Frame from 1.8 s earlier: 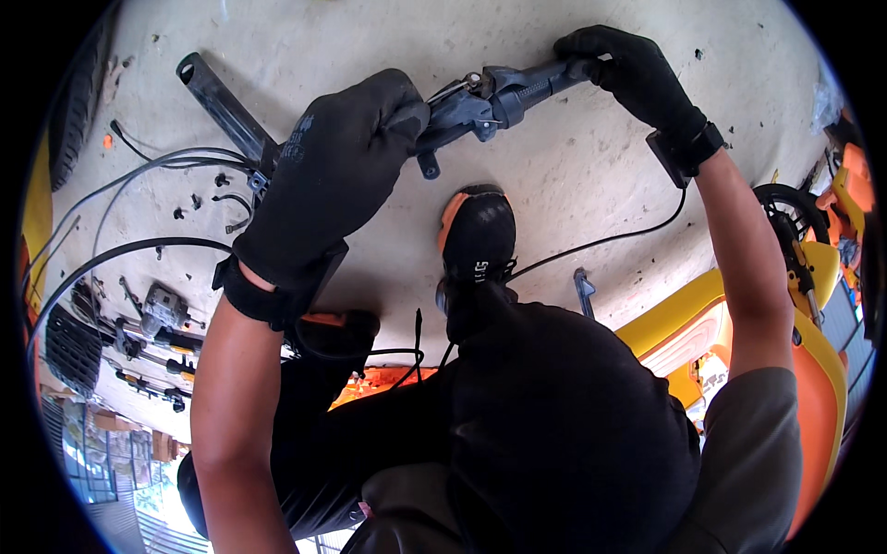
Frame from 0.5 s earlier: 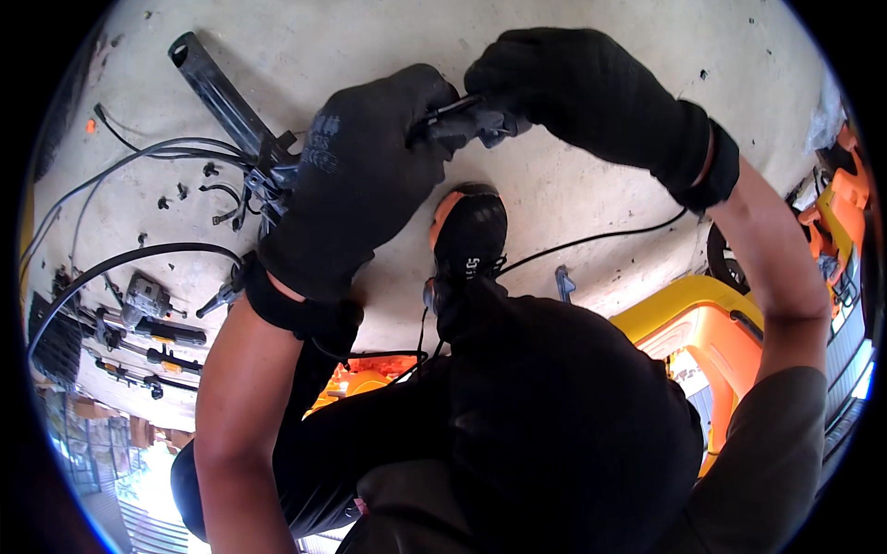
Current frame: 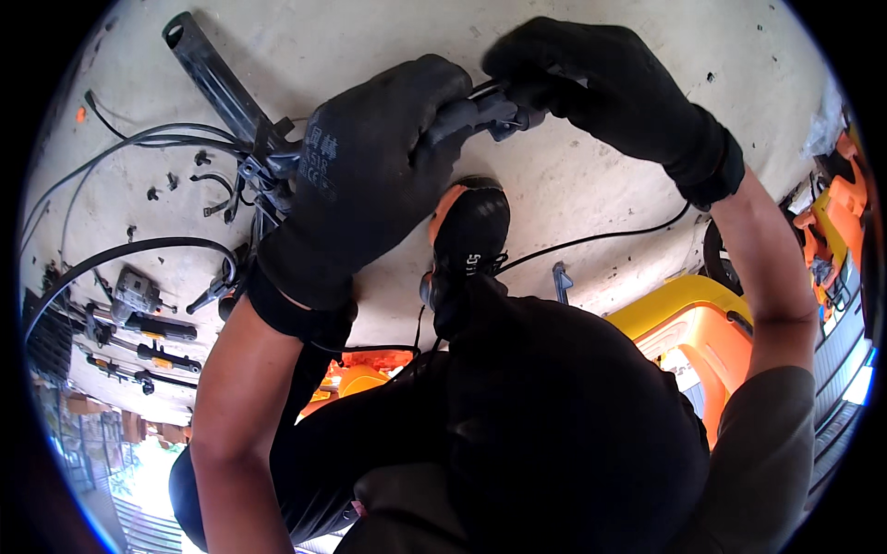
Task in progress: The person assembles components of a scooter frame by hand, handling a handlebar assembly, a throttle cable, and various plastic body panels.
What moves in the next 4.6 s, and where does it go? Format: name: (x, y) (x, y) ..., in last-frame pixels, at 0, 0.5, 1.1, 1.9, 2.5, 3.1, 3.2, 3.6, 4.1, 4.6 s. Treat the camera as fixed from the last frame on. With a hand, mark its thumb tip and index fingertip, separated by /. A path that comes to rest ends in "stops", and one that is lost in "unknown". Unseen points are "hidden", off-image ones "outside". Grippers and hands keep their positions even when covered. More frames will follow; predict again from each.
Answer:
black handlebar assembly with cables: (274, 163) (276, 164) (273, 164) (268, 165) (271, 160) (273, 159) (277, 155) (276, 154) (290, 151) (281, 163)
left hand: (450, 116)/(457, 91) (458, 125)/(462, 101) (433, 130)/(450, 80) (428, 119)/(454, 84) (429, 125)/(450, 86) (428, 131)/(452, 91) (429, 131)/(452, 93) (428, 130)/(442, 101) (464, 126)/(464, 84) (460, 136)/(461, 96)
right hand: (539, 97)/(497, 71) (542, 93)/(496, 70) (539, 91)/(502, 63) (525, 81)/(522, 72) (510, 81)/(534, 86) (503, 84)/(506, 90) (507, 83)/(506, 94) (522, 90)/(500, 84) (515, 113)/(499, 79) (527, 107)/(501, 76)

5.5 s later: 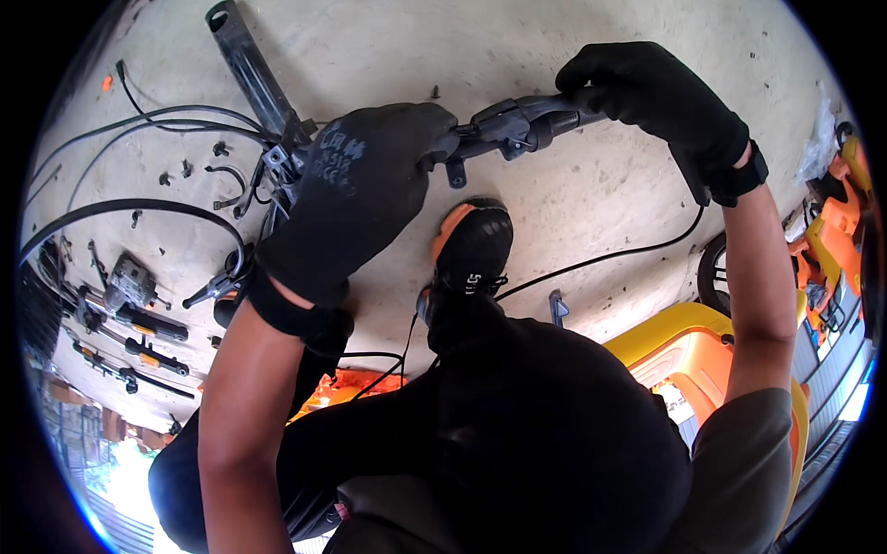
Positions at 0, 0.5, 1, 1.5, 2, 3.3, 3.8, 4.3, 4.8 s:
black handlebar assembly with cables: (291, 155) (300, 156) (296, 157) (289, 154) (305, 148) (358, 114) (350, 130) (342, 142) (325, 143)
left hand: (416, 148)/(444, 119) (436, 144)/(455, 116) (431, 148)/(455, 127) (409, 138)/(418, 102) (425, 140)/(442, 133) (157, 254)/(148, 246) (110, 132)/(117, 156) (106, 124)/(113, 126) unknown
right hand: (592, 98)/(571, 84) (580, 95)/(568, 76) (531, 118)/(505, 86) (557, 113)/(536, 74) (534, 124)/(541, 94) (458, 139)/(445, 103) (450, 68)/(459, 58) (424, 69)/(444, 73) (407, 67)/(434, 71)

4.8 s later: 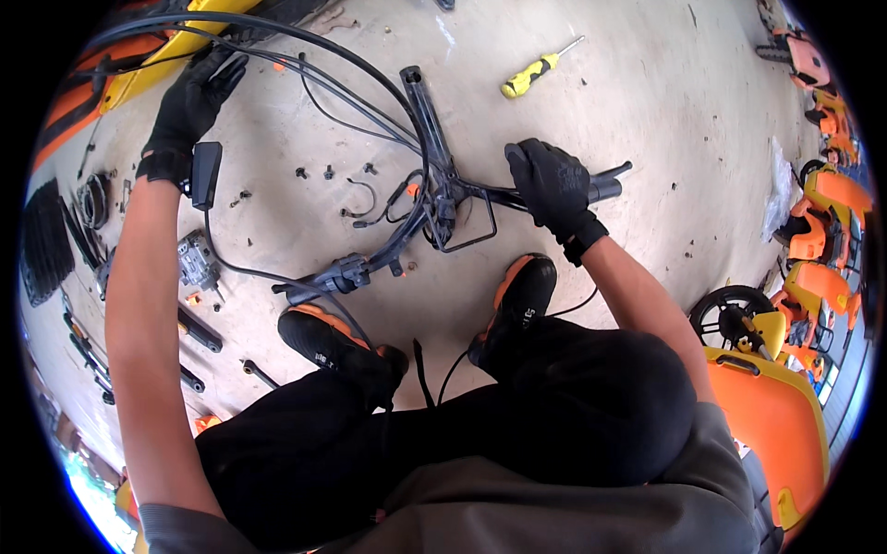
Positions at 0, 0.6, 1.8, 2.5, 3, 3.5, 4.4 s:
black handlebar assembly with cables: (445, 194) (442, 194) (452, 190) (443, 192) (441, 191) (444, 193) (476, 110)
left hand: (218, 70)/(226, 45) (332, 155)/(326, 158) (442, 185)/(436, 176) (380, 276)/(371, 222) (347, 293)/(340, 266) (343, 296)/(357, 253) (382, 282)/(385, 236)
right hand: (513, 155)/(522, 162) (508, 153)/(521, 162) (509, 157)/(517, 163) (509, 156)/(519, 156) (541, 231)/(535, 225) (553, 196)/(521, 197) (630, 96)/(597, 91)

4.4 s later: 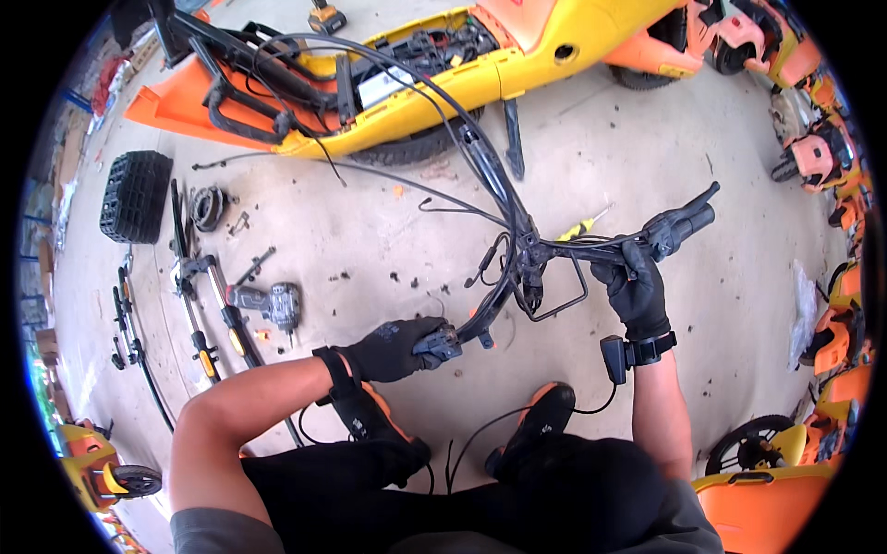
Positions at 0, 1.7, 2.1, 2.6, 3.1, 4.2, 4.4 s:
black handlebar assembly with cables: (528, 252) (401, 114) (415, 142) (425, 109) (420, 78) (454, 60) (438, 48)
left hand: (438, 363)/(449, 332) (433, 268)/(443, 242) (457, 274)/(451, 255) (465, 255)/(467, 236) (461, 218)/(460, 210) (503, 132)/(482, 152) (493, 106)/(473, 129)
right hand: (633, 242)/(611, 241) (434, 15)/(433, 34) (474, 96)/(485, 68) (483, 93)/(491, 63) (483, 87)/(481, 60) (499, 76)/(490, 54) (499, 74)/(484, 50)

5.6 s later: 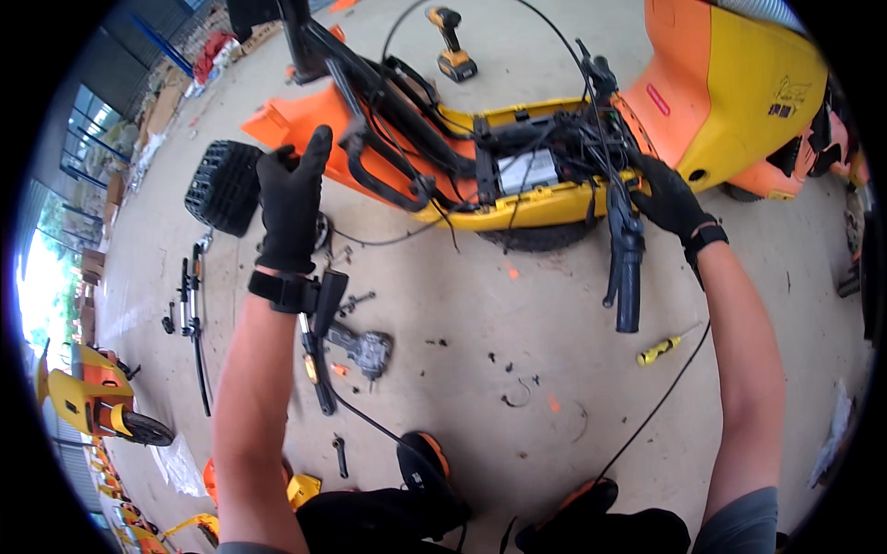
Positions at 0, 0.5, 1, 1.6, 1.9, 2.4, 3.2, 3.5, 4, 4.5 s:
yellow and orange scooter frame: (554, 152) (536, 154) (552, 148) (553, 148) (555, 143) (551, 145) (564, 146) (574, 152) (568, 160) (555, 164)
black rubber tire: (538, 237) (538, 237) (538, 237) (548, 237) (541, 237) (527, 249) (513, 101) (531, 234) (558, 234) (550, 239)
left hand: (325, 144)/(295, 154) (348, 145)/(368, 158) (361, 137)/(384, 168) (386, 180)/(374, 134) (377, 168)/(377, 170) (386, 188)/(385, 173) (380, 211)/(374, 198) (380, 212)/(371, 209) (375, 201)/(370, 189) (379, 202)/(375, 181)
right hand: (639, 191)/(633, 152) (570, 232)/(563, 198) (533, 260)/(521, 276) (532, 242)/(516, 249) (535, 248)/(521, 262) (520, 240)/(512, 239) (511, 239)/(497, 242) (520, 204)/(507, 218) (515, 198)/(505, 208) (505, 244)/(515, 232)

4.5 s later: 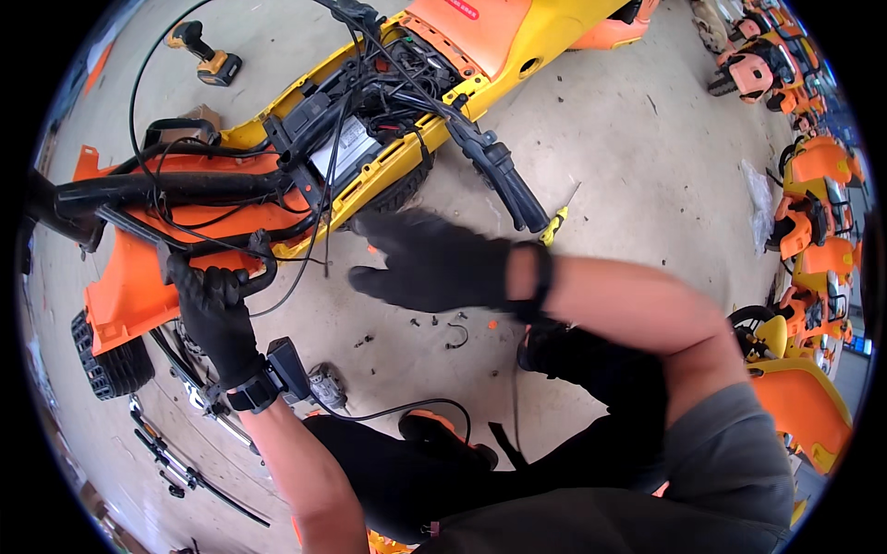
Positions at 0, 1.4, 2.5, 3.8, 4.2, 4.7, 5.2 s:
yellow and orange scooter frame: (367, 125) (359, 108) (376, 123) (370, 112) stops
left hand: (229, 276)/(212, 259) (178, 292)/(156, 267) (197, 272)/(196, 297) (211, 277)/(214, 280) (170, 280)/(200, 291) (205, 286)/(190, 266) (179, 269)/(203, 269)
right hand: (365, 253)/(366, 228) (454, 160)/(460, 149) (434, 209)/(430, 222) (387, 208)/(384, 217) (393, 198)/(392, 216) (403, 189)/(405, 204) (406, 189)/(408, 202)

